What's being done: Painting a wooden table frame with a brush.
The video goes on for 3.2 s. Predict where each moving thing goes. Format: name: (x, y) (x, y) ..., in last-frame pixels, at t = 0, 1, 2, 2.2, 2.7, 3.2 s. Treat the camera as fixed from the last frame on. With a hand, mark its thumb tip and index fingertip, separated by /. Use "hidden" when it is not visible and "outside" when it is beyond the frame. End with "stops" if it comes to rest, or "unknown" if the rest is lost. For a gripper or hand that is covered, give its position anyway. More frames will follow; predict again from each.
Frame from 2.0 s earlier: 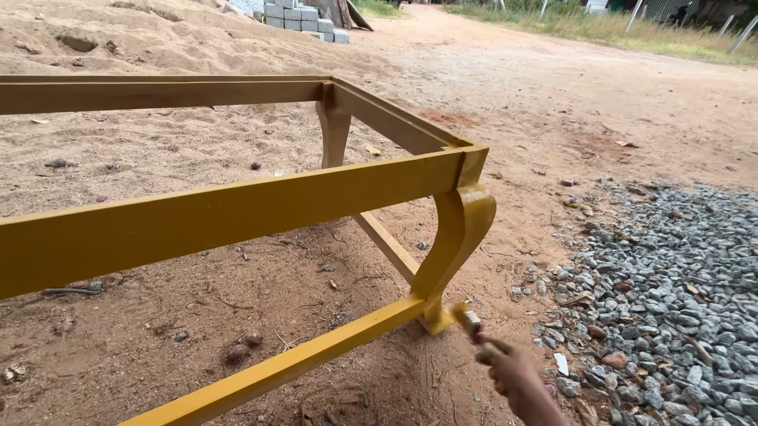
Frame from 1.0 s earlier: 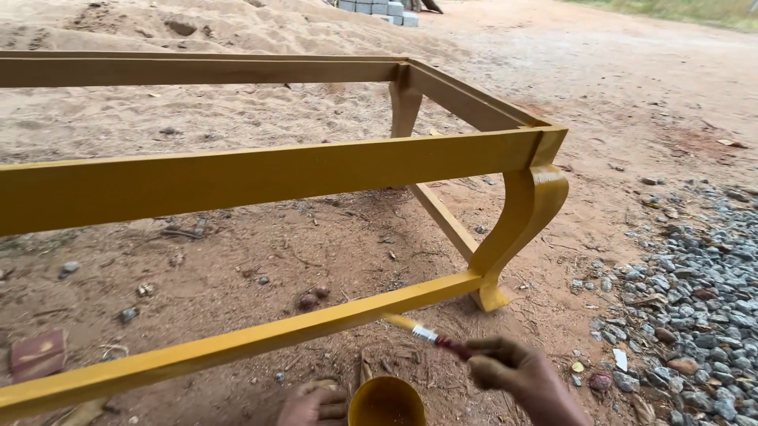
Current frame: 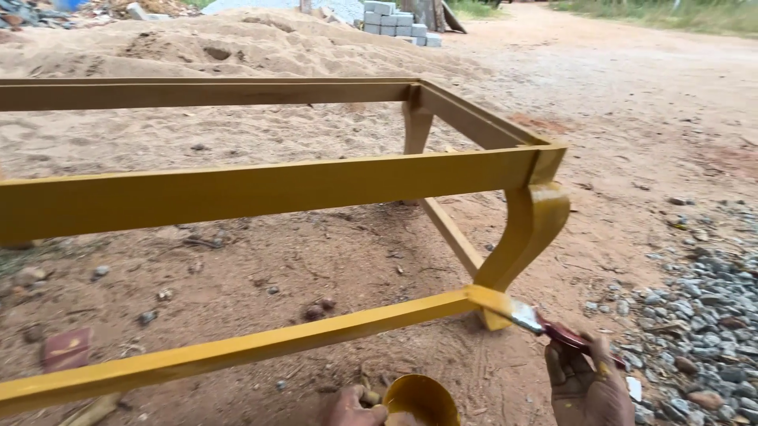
paintbrush with dark red handle: (533, 321) (523, 348) (534, 349) (567, 341) (489, 363) (420, 368)
yellow paint cup: (420, 404) (508, 368) stops
left hand: (380, 410)/(375, 406) (481, 364)/(478, 363) (278, 397)/(267, 394) (232, 390)/(228, 394) unknown
right hand: (603, 339)/(581, 338) (537, 332)/(538, 330) (588, 347)/(587, 356) (635, 374)/(614, 380) (459, 396)/(460, 364) (420, 408)/(423, 395)

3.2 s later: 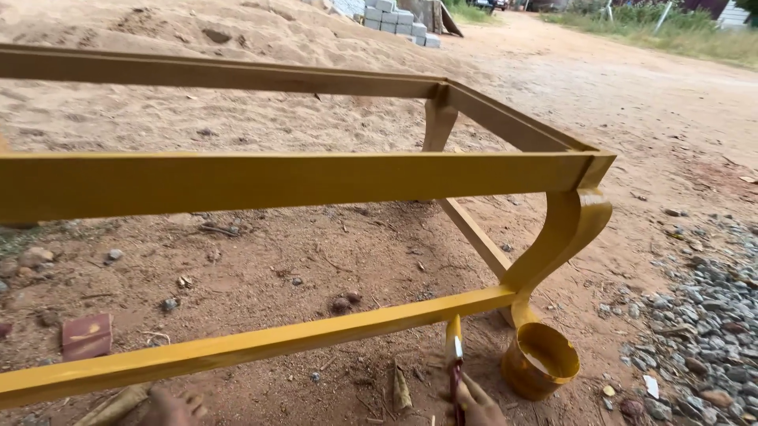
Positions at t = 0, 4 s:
paintbrush with dark red handle: (455, 353) (355, 356)
left hand: (159, 386)/(166, 393) outside
right hand: (458, 390)/(457, 378) (397, 383)/(389, 369)

